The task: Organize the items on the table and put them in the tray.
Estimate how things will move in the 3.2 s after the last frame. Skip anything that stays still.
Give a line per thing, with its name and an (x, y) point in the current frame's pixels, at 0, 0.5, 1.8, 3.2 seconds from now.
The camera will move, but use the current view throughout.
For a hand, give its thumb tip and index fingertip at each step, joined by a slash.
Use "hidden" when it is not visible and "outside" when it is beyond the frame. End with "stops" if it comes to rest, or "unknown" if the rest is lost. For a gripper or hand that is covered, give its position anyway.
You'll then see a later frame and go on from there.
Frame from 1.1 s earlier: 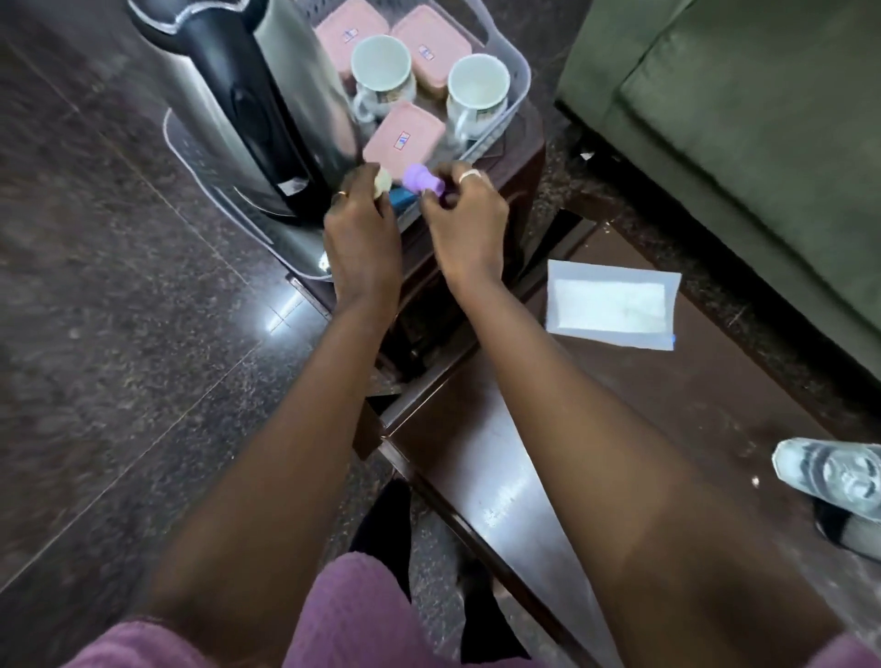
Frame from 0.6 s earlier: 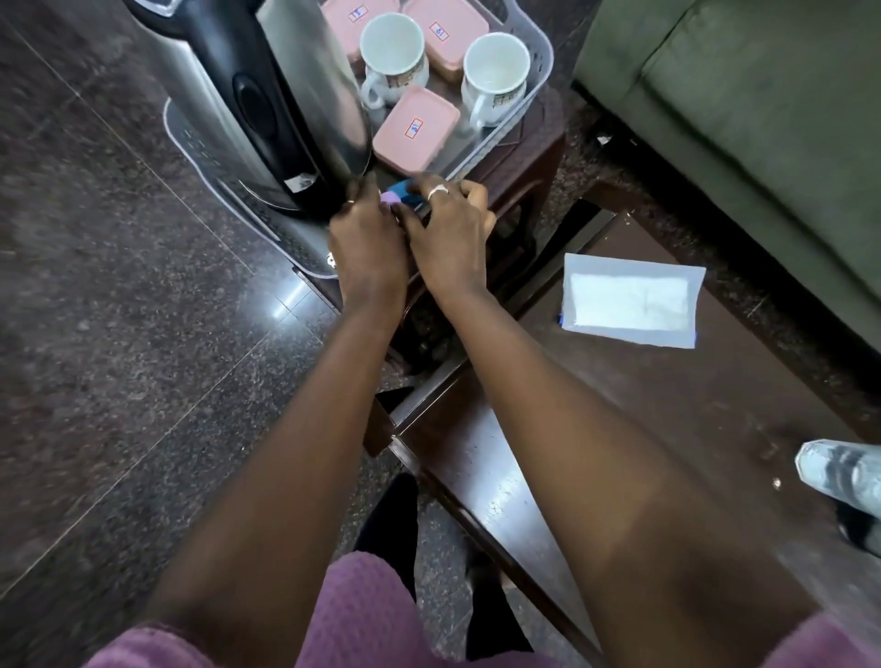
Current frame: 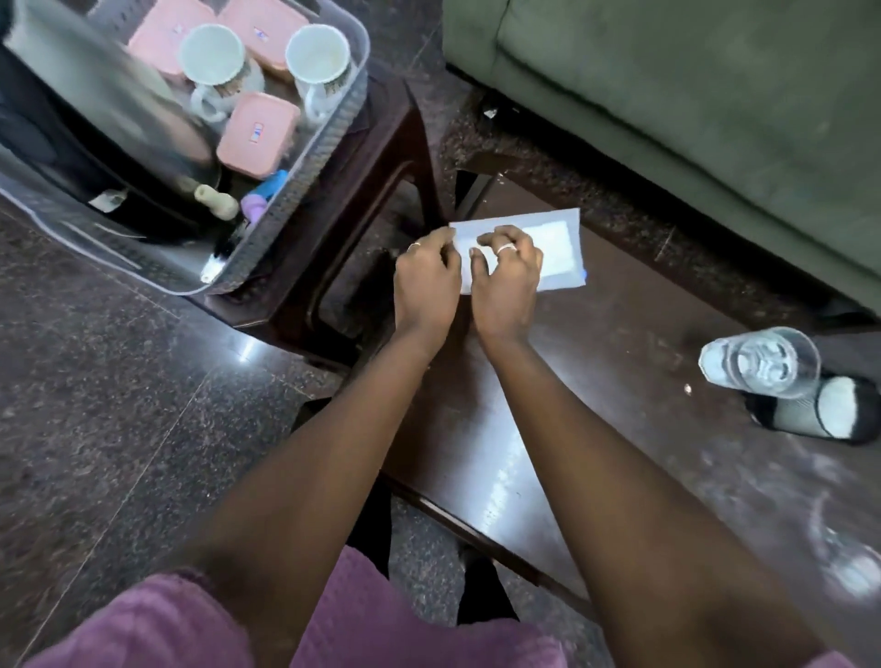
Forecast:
zip pouch with white tissues: (523, 251) (522, 249) outside (352, 59)
left hand: (444, 246)/(449, 228) (479, 260)/(449, 256) outside (645, 422)/(635, 381)
right hand: (479, 250)/(481, 240) (539, 286)/(578, 263) (333, 41)/(342, 31) (650, 433)/(662, 404)

